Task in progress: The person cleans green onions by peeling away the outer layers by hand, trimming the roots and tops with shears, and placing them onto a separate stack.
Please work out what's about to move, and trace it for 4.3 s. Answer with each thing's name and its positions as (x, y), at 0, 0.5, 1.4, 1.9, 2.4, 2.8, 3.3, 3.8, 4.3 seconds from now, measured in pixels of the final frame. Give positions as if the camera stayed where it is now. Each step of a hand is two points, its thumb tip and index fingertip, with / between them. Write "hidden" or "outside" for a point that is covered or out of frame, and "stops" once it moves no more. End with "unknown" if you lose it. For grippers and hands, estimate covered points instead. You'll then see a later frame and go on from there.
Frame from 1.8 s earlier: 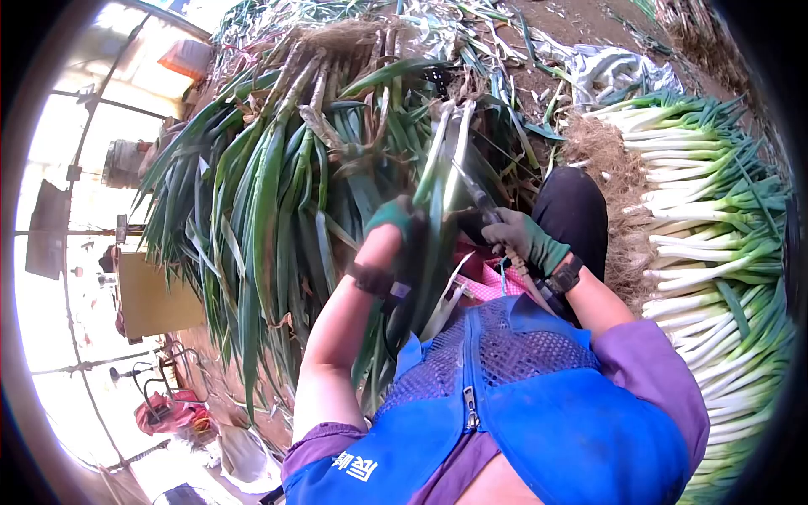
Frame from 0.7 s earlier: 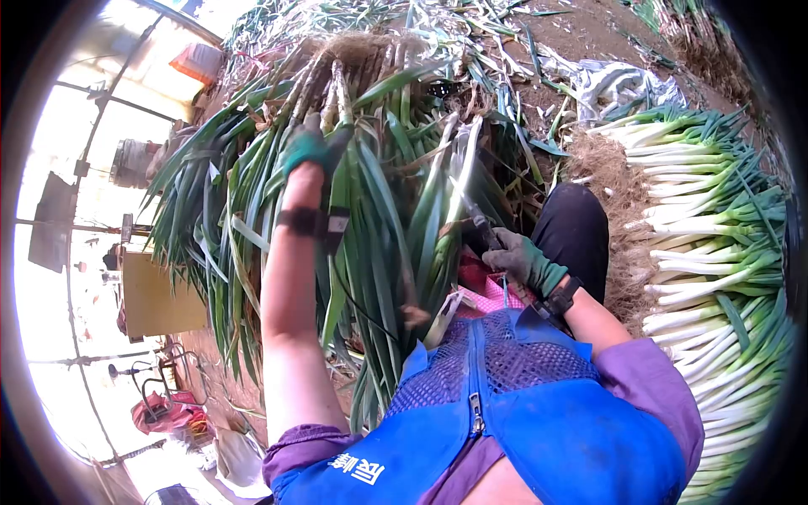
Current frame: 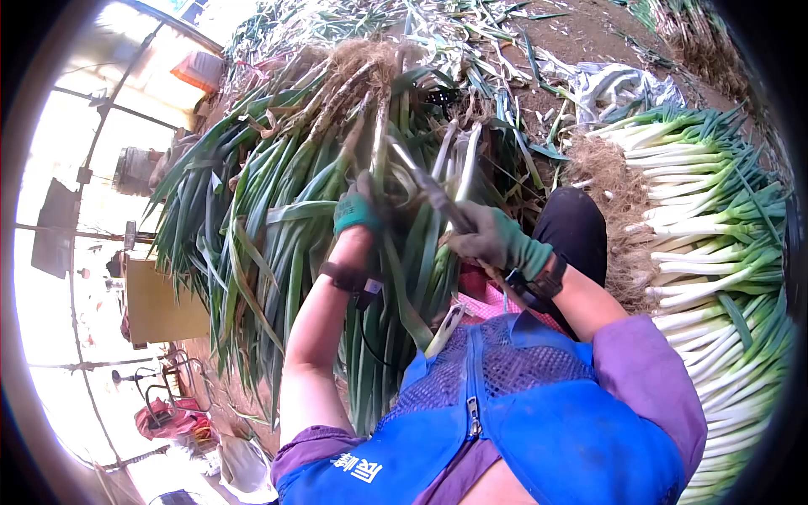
air blow gun with hose: (442, 202) (413, 151) (329, 78) (469, 206) (475, 260) (483, 252) (482, 254) (480, 211) (478, 181)
bunch of thick green onions: (376, 202) (393, 210) (442, 241) (411, 208) (419, 218) (419, 217) (426, 204) (430, 209) (426, 214)
left hand: (386, 208)/(363, 170) (396, 222)/(385, 186) (444, 254)/(438, 225) (418, 207)/(407, 190) (410, 194)/(406, 192) (426, 219)/(407, 203) (437, 200)/(412, 193) (442, 211)/(418, 203) (422, 220)/(408, 230)
right hand: (454, 237)/(461, 231) (412, 183)/(414, 171) (321, 98)/(332, 96) (476, 235)/(481, 227) (486, 305)/(498, 289) (491, 285)/(502, 281) (489, 292)/(502, 283) (478, 238)/(492, 236) (476, 202)/(483, 208)

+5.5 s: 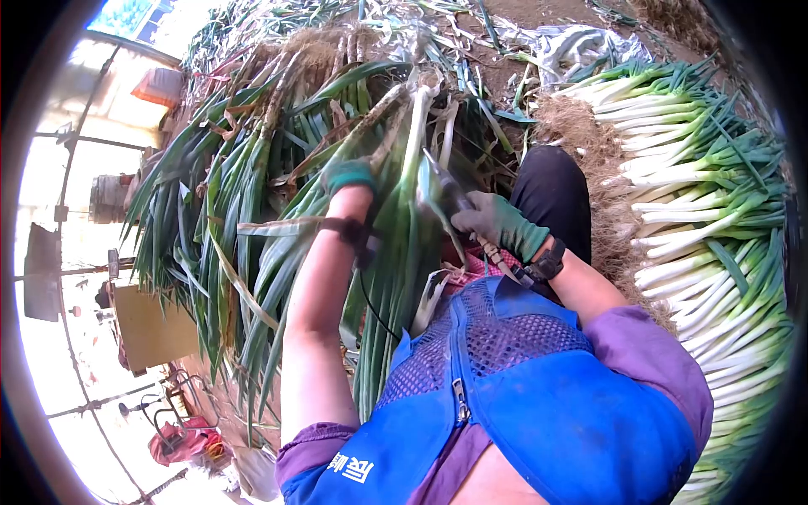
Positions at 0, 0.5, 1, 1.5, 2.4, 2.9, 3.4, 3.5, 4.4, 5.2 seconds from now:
air blow gun with hose: (456, 198) (428, 209) (422, 218) (420, 220) (418, 182) (416, 155) (407, 138) (407, 152) (415, 201) (402, 142)
bunch of thick green onions: (394, 196) (381, 193) (370, 197) (371, 200) (370, 189) (373, 193) (373, 193) (372, 193) (365, 198) (359, 196)
left hand: (370, 180)/(361, 168) (356, 179)/(344, 175) (362, 178)/(353, 177) (362, 170)/(356, 179) (363, 188)/(365, 183) (364, 218)/(380, 206) (371, 212)/(373, 200) (366, 204)/(367, 192) (349, 198)/(333, 196) (351, 195)/(341, 193)
right hand: (457, 221)/(466, 220) (440, 247)/(452, 241) (435, 255)/(447, 247) (434, 254)/(445, 243) (425, 211)/(435, 208) (422, 183)/(433, 185) (407, 164)/(416, 166) (408, 172)/(419, 177) (426, 236)/(439, 230) (400, 169)/(416, 176)

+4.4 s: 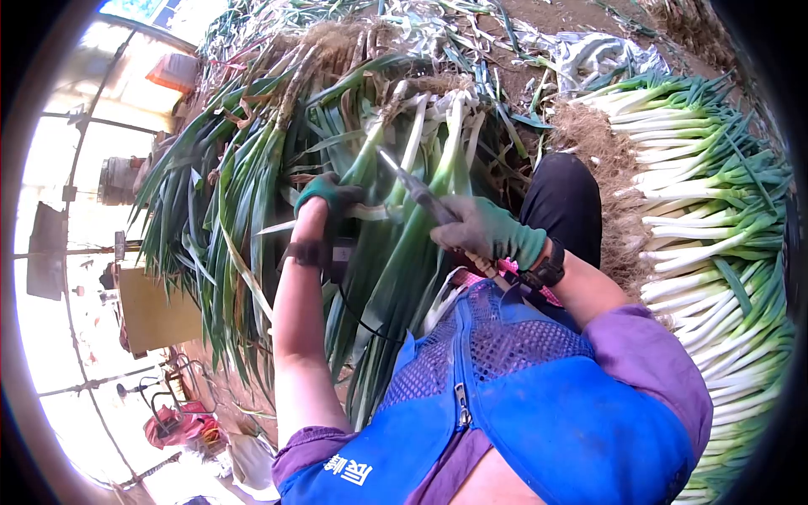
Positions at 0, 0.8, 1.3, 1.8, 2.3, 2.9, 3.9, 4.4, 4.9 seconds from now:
air blow gun with hose: (429, 202) (419, 142) (423, 162) (463, 135) hidden hidden hidden hidden hidden
bunch of thick green onions: (379, 196) (372, 193) (366, 193) (356, 185) (401, 181) (421, 167) (317, 247) (309, 252) (318, 251)
stripped outer onion leaves: hidden hidden hidden hidden hidden hidden (354, 118) (397, 149) (475, 58)
left hand: (362, 194)/(346, 191) (365, 191)/(354, 188) (351, 191)/(354, 183) (329, 188)/(337, 181) (383, 175)/(374, 180) (419, 163)/(401, 138) (325, 245)/(329, 196) (313, 296)/(344, 241) (328, 284)/(336, 252)
right hand: (439, 238)/(451, 232) (416, 168)/(431, 176) (423, 188)/(434, 193) (458, 157)/(467, 164) (454, 153)/(455, 158) (439, 145)/(433, 142) (339, 194)/(323, 177) (370, 118)/(346, 82) outside

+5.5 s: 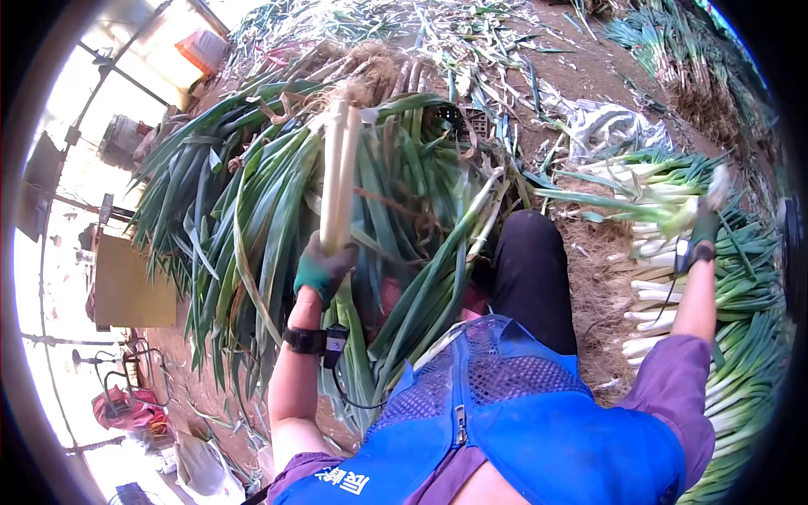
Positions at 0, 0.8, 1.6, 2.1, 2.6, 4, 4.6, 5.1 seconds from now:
bunch of thick green onions: (335, 246) (380, 239) (377, 240) (365, 242) (278, 273) (97, 397) (173, 350) (142, 327)
stripped outer onion leaves: (650, 206) (452, 46) hidden hidden hidden hidden hidden hidden
torn green onion leaf: hidden hidden hidden hidden hidden (227, 376) (226, 293) (402, 263)
left hand: (356, 251)/(343, 238) (392, 254)/(368, 240) (385, 259)/(367, 239) (380, 255)/(367, 239) (289, 249)/(286, 230) unknown
right hand: (701, 197)/(702, 205) (429, 131)/(426, 115) (430, 174)/(438, 163) (539, 91)/(536, 107) (570, 81)/(575, 62) (253, 352)/(226, 329) (257, 286)/(250, 279) (438, 267)/(439, 254)

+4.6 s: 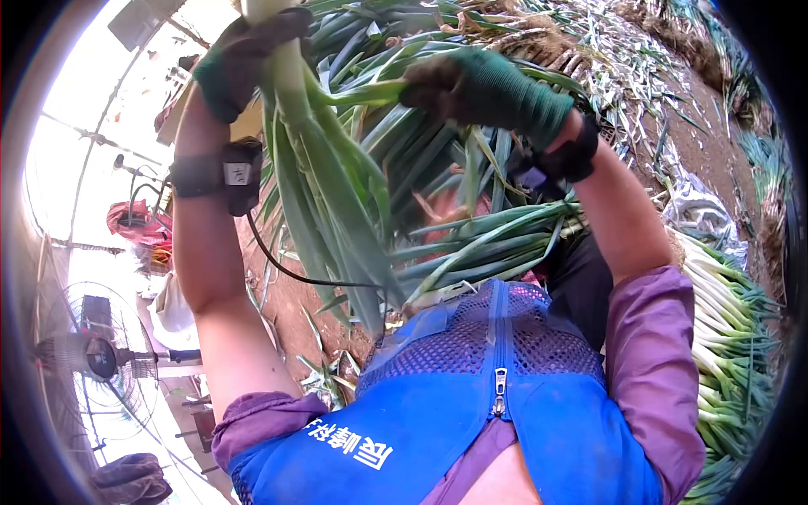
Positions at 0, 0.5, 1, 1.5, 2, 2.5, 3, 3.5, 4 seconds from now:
bunch of thick green onions: (293, 101) (258, 90) (508, 134) (675, 164) (771, 325) (731, 300) (731, 292) (733, 279) (733, 279)
pair of slender green onions: (505, 234) (505, 234) (505, 234) (505, 234) (505, 234) (505, 234) (506, 216) (526, 210) (501, 193)
torn green onion leaf: (372, 93) (515, 178) hidden hidden hidden hidden hidden hidden hidden
left hand: (288, 20)/(293, 20) (287, 68)/(273, 61) (458, 171)/(451, 127) (619, 145)/(655, 108) (616, 74)/(624, 54) (595, 198)/(606, 184) (561, 234)/(560, 203) (561, 219)/(567, 211) (540, 198)/(538, 193)
right hand: (409, 101)/(400, 97) (545, 196)/(546, 191) (533, 104)/(530, 66) (661, 146)/(669, 138) (758, 313)/(757, 324) (721, 295)/(707, 311) (716, 293)/(704, 309) (703, 278)/(697, 280) (568, 221)/(568, 221)

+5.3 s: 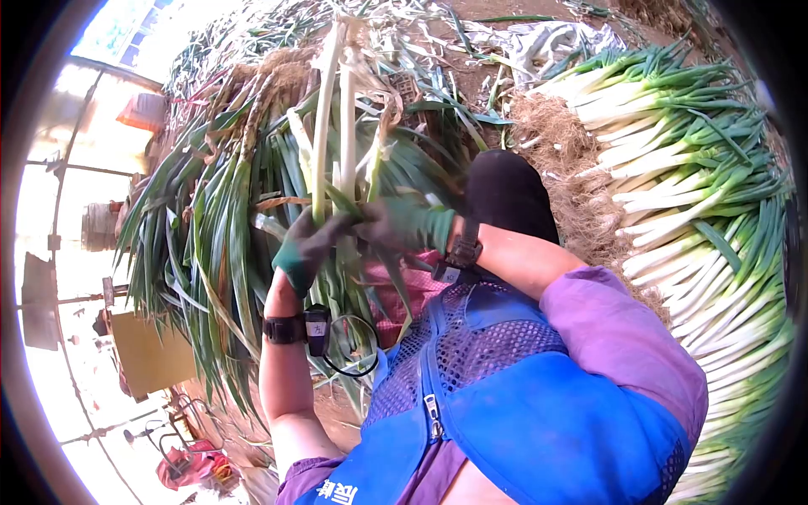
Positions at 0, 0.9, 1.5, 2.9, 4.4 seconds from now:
pair of slender green onions: (332, 215) (316, 259) (305, 207) (296, 264) (323, 262)
stripped outer onion leaves: (376, 170) (380, 148) (374, 230) (403, 64) hidden
left hand: (344, 216)/(345, 208) (303, 271)/(324, 268) (271, 196)/(292, 190) (283, 266)/(289, 264) (304, 256)/(316, 252)
right hand: (350, 234)/(345, 233) (394, 77)/(377, 69) (327, 260)/(326, 257) (433, 88)/(429, 94) (361, 63)/(335, 23)

